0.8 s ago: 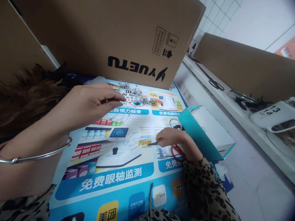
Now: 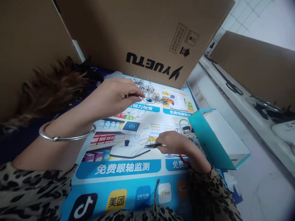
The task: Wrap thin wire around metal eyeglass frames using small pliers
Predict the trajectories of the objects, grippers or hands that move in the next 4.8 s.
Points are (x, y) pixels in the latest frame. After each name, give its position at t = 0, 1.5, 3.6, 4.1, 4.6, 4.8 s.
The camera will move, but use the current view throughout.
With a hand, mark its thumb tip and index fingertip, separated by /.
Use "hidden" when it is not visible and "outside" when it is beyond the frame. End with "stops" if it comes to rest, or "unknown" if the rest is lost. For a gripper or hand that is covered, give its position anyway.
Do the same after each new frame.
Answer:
yellow-handled needle-nose pliers: (156, 145) (153, 151) hidden hidden hidden (152, 123)
thin silver wire piece: (146, 120) (142, 124) hidden hidden (157, 113) (155, 113)

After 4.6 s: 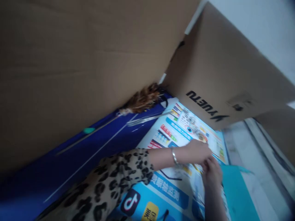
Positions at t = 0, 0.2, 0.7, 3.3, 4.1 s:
thin silver wire piece: (210, 155) (204, 153) (198, 154) (159, 153) (160, 158)
left hand: (205, 157)/(204, 158) (202, 155)/(201, 156) (199, 152)/(197, 153) unknown
right hand: (207, 157)/(203, 155) (208, 158)/(202, 152) (197, 161)/(197, 155) (201, 162)/(199, 158) (193, 168)/(189, 164)

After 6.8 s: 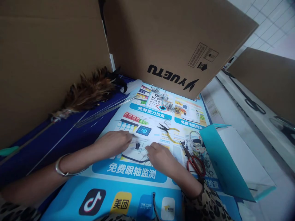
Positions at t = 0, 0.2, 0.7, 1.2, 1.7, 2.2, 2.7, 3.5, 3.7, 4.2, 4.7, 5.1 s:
thin silver wire piece: (139, 143) (139, 142) (137, 145) (140, 135) (141, 136) (151, 133) (145, 123) (146, 123) (146, 126) (144, 127) (139, 124) (138, 118)
left hand: (128, 142)/(128, 143) (130, 143)/(129, 144) (131, 144)/(131, 147) (137, 121)/(136, 120) (137, 121)/(136, 122) (147, 128)/(144, 130) (146, 130)/(146, 131) (145, 120)/(149, 121) (146, 123)/(151, 123) (146, 123)/(149, 123) (138, 115)/(141, 113) (129, 104)/(130, 106)
right hand: (150, 154)/(146, 150) (148, 154)/(144, 148) (147, 157)/(141, 151) (148, 158)/(142, 153) (147, 157)/(142, 153) (156, 142)/(154, 136) (149, 123)/(146, 123) (147, 127)/(143, 128) (144, 130)/(141, 133) (140, 133)/(136, 133) (142, 132)/(138, 130) (148, 129)/(147, 130)

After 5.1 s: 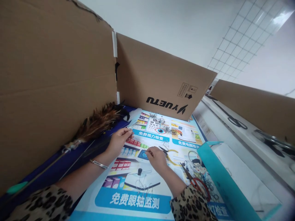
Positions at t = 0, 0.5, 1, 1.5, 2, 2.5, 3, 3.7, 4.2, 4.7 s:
thin silver wire piece: (140, 142) (139, 144) (139, 147) (143, 148) (144, 145) (144, 147) (157, 133) (165, 126) (168, 125) (161, 140)
left hand: (133, 131)/(133, 132) (133, 133)/(134, 135) (134, 136)/(133, 138) (135, 138)/(133, 142) (137, 137)/(135, 142) (136, 133)/(137, 133) (141, 129)/(144, 129) (147, 121)/(150, 120) (151, 125)/(154, 126) (154, 137)/(156, 141)
right hand: (148, 152)/(147, 153) (149, 153)/(149, 155) (146, 158)/(147, 160) (152, 157)/(152, 159) (154, 155)/(152, 157) (155, 153)/(153, 154) (179, 137)/(178, 136) (193, 128)/(188, 129) (186, 127)/(182, 130) (169, 137)/(165, 141)

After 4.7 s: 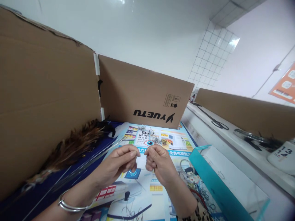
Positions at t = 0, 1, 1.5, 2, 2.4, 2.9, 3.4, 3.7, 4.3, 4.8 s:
thin silver wire piece: (143, 153) (144, 146) (142, 166) (141, 168) (140, 165) (141, 164) (140, 165) (140, 167) (140, 167) (141, 169)
left hand: (136, 151)/(138, 155) (134, 146)/(136, 148) (138, 161)/(140, 167) (140, 165)/(141, 172) (139, 161)/(140, 166) (136, 160)/(138, 166) (135, 160)/(136, 168) (135, 161)/(136, 168) (137, 163)/(135, 170) (139, 167)/(136, 175)
right hand: (152, 148)/(148, 154) (156, 148)/(152, 151) (148, 162)/(146, 167) (144, 166)/(142, 173) (145, 163)/(142, 169) (150, 161)/(146, 164) (149, 163)/(146, 166) (146, 166)/(143, 169) (144, 169)/(141, 173) (144, 170)/(144, 174)

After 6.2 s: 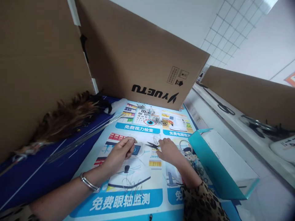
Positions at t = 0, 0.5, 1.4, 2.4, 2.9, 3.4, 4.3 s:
yellow-handled needle-nose pliers: (157, 147) (157, 146) (152, 149) (151, 149) (150, 149) (151, 151) (147, 155)
thin silver wire piece: (139, 143) (141, 144) (141, 144) (141, 146) (139, 147) (140, 144) (140, 150)
left hand: (134, 140)/(137, 143) (134, 142)/(136, 144) (138, 145)/(139, 149) (139, 147)/(139, 150) (141, 151)/(139, 155) (137, 143)/(138, 148) (139, 148)/(139, 152)
right hand: (159, 151)/(160, 144) (160, 151)/(159, 148) (151, 152)/(151, 149) (151, 152)/(154, 151) (155, 148)/(155, 149) (149, 153)/(150, 154) (147, 159)/(147, 165)

